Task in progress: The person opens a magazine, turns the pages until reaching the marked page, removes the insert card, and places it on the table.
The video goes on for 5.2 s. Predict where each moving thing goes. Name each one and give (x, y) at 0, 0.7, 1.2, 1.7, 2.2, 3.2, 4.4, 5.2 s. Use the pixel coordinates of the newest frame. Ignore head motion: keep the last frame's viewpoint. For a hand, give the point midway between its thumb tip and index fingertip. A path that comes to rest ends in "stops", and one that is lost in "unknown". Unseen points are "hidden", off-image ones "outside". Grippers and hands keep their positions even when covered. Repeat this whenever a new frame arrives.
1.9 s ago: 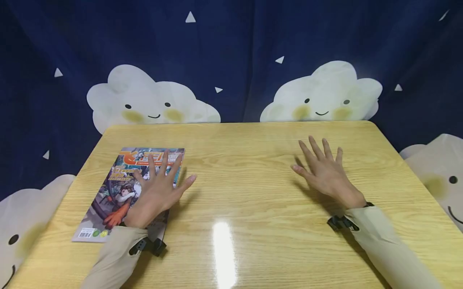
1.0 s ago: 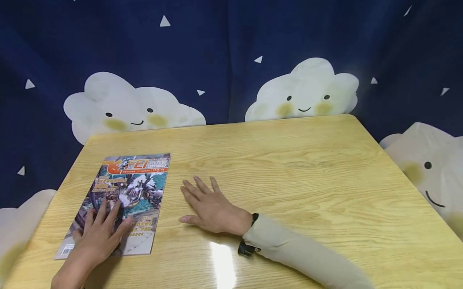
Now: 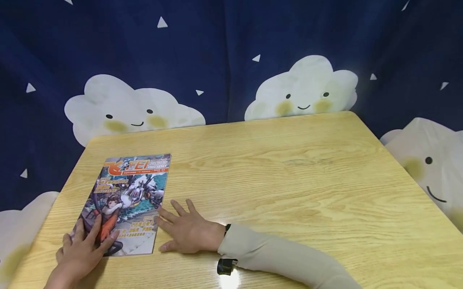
illustrated magazine: (122, 201) (122, 201) (123, 201) (122, 201) (120, 201) (160, 197) (210, 194) (210, 194)
left hand: (110, 222) (110, 222) (111, 222) (111, 222) (112, 222) (147, 237) (193, 236) (192, 233)

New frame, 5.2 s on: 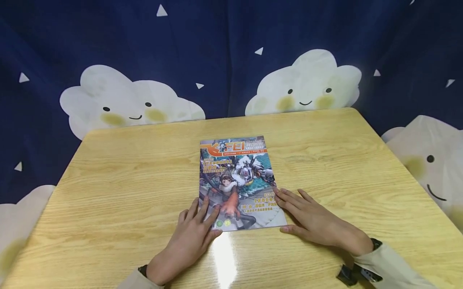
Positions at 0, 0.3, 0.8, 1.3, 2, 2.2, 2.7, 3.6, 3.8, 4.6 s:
left hand: (223, 218) (223, 217) (223, 218) (223, 218) (222, 219) (221, 217) (220, 164) (222, 152) stops

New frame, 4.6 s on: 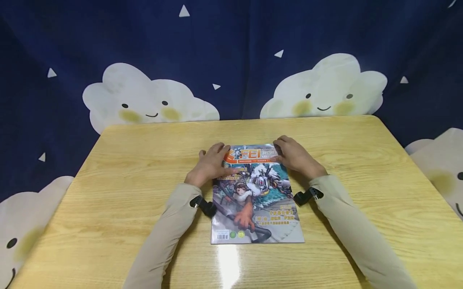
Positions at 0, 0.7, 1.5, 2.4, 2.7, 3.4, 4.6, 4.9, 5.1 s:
illustrated magazine: (254, 190) (253, 190) (254, 190) (253, 191) (254, 191) (252, 192) (240, 195) (235, 196) (233, 197)
left hand: (236, 157) (238, 158) (246, 154) (242, 154) (244, 158) (238, 166) (231, 179) (226, 183) (224, 186)

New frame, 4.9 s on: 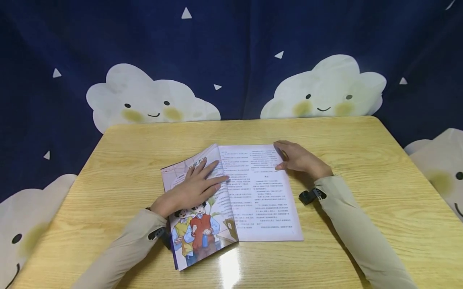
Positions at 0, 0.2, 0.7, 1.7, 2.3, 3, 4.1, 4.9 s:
illustrated magazine: (235, 195) (233, 195) (227, 195) (217, 192) (224, 192) stops
left hand: (226, 181) (224, 185) (209, 189) (215, 202) (226, 203) unknown

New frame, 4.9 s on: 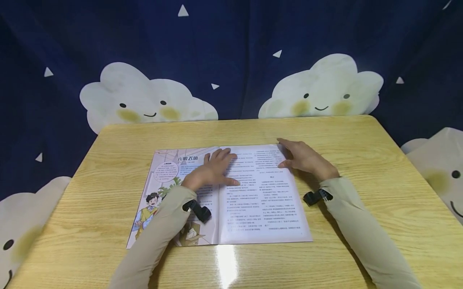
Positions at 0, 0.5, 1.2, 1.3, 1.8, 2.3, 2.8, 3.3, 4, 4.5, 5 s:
right hand: (280, 152) (280, 159) (280, 151) (280, 147) (285, 143) (282, 139) (284, 142) (277, 152) stops

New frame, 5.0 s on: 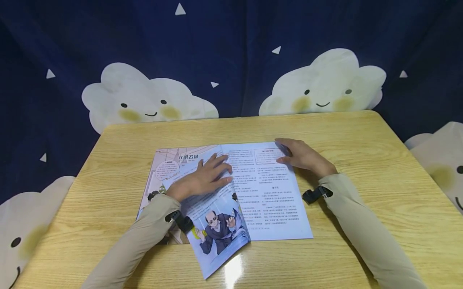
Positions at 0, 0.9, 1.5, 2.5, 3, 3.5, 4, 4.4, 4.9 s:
left hand: (233, 176) (226, 183) (233, 181) (235, 168) (239, 164) (243, 163) stops

